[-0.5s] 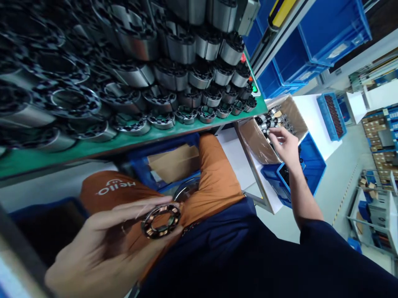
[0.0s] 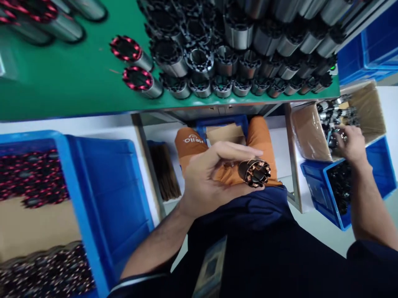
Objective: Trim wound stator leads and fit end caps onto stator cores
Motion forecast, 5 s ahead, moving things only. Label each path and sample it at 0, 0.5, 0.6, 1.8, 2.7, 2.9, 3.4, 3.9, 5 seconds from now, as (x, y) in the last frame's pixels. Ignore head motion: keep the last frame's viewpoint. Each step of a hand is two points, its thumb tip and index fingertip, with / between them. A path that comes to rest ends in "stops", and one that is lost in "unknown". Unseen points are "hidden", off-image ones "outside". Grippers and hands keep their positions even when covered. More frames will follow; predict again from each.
copper-wound stator: (255, 172) (257, 168) (258, 167) (236, 165) (260, 155) (259, 150) (246, 152) (244, 156) (238, 154)
teal-handled wire cutters: (342, 136) (381, 159) (349, 182) (360, 132) (329, 137) stops
left hand: (270, 202)/(257, 158) (269, 192)/(263, 157) (267, 185)/(265, 157) (249, 181)/(235, 156) (262, 188)/(251, 160) (248, 159)/(245, 160) (242, 151)/(241, 154) (260, 186)/(241, 133) (260, 163)/(244, 137)
right hand: (336, 126)/(339, 127) (350, 180)/(351, 154) (338, 210)/(319, 184) (329, 159)/(333, 126) (256, 168)/(259, 133) (259, 160)/(259, 132) (241, 171)/(247, 135) (241, 175)/(247, 135) (252, 163)/(252, 160)

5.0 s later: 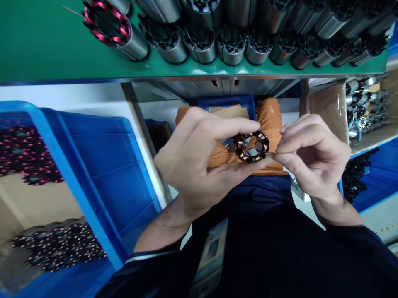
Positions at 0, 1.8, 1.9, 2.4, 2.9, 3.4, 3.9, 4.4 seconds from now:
copper-wound stator: (251, 146) (261, 172) (260, 166) (263, 167) (264, 170) (273, 169) (274, 179) (88, 106)
left hand: (279, 159)/(261, 123) (275, 185)/(280, 167) (270, 175)/(275, 160) (267, 174)/(275, 158) (271, 178)/(275, 159) (267, 172)/(286, 175) (274, 170)/(273, 171) (132, 112)/(71, 73)
right hand: (269, 158)/(271, 155) (287, 178)/(293, 158) (294, 160)/(293, 155) (278, 175)/(300, 176) (274, 181)/(292, 183) (279, 180)/(294, 181) (285, 189)/(292, 164) (287, 170)/(289, 174)

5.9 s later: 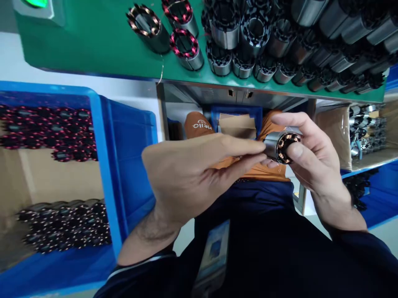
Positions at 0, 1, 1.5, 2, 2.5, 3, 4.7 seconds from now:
copper-wound stator: (283, 147) (280, 148) (283, 151) (279, 158) (271, 153) (267, 159) (277, 175)
left hand: (266, 159)/(272, 150) (274, 154)/(271, 151) (271, 173)/(260, 138) (275, 176)/(296, 146) (284, 164)/(268, 141) (287, 169)/(264, 154) (272, 180)/(283, 172)
right hand: (284, 144)/(270, 119) (269, 172)/(279, 127) (273, 171)/(280, 127) (276, 165)/(278, 157) (278, 167)/(278, 164) (270, 165)/(271, 150) (279, 174)/(297, 179)

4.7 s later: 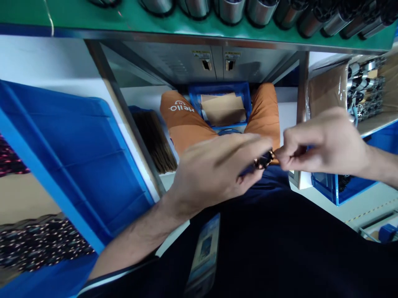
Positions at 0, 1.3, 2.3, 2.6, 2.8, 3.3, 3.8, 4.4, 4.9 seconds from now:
copper-wound stator: (262, 159) (248, 142) hidden outside outside outside stops
red-wound stator: hidden hidden hidden hidden hidden hidden (256, 127) (275, 82) (280, 88)
left hand: (261, 164)/(273, 152) (258, 150)/(261, 137) unknown
right hand: (267, 156)/(291, 159) (288, 140)/(302, 137) unknown

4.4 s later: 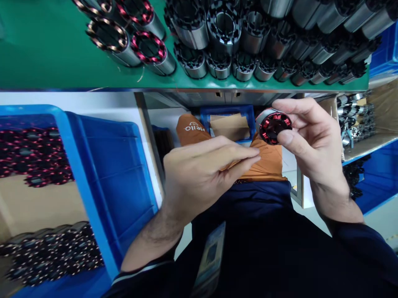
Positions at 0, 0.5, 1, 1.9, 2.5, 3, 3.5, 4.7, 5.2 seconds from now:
red-wound stator: (274, 126) (277, 127) (287, 137) (270, 154) (257, 162) (254, 152) (253, 145) (261, 165) (265, 163)
left hand: (256, 156)/(263, 158) (265, 153)/(268, 157) (245, 142)/(244, 143) (265, 151)/(262, 153) (269, 175)/(264, 148) unknown
right hand: (273, 137)/(267, 105) (275, 136)/(270, 109) (290, 144)/(274, 114) (269, 172)/(267, 129) (258, 172)/(256, 147) (272, 158)/(267, 148) (265, 151)/(270, 149) (266, 168)/(273, 165) (288, 166)/(285, 165)

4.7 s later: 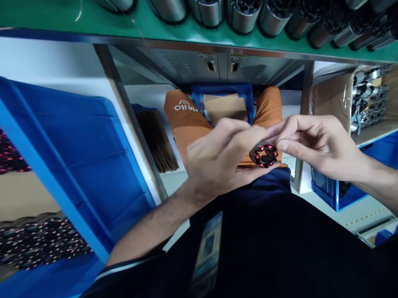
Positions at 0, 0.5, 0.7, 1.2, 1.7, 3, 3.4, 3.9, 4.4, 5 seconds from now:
red-wound stator: (264, 153) (271, 151) (278, 153) (275, 150) (271, 147) hidden hidden hidden hidden hidden
red-wound stator: hidden hidden hidden hidden hidden hidden hidden hidden (302, 116) (305, 103)
left hand: (276, 167)/(262, 134) (277, 167)/(292, 144) (273, 166)/(292, 164) (293, 160)/(288, 137) (267, 160)/(278, 161) unknown
right hand: (271, 158)/(279, 153) (301, 157)/(296, 155) (282, 177)/(292, 177) (306, 172)/(302, 173) (314, 169)/(306, 161) (275, 164)/(279, 166) (271, 169)/(276, 167) (265, 151)/(245, 83) (292, 110)/(273, 89) (290, 124)/(285, 79)

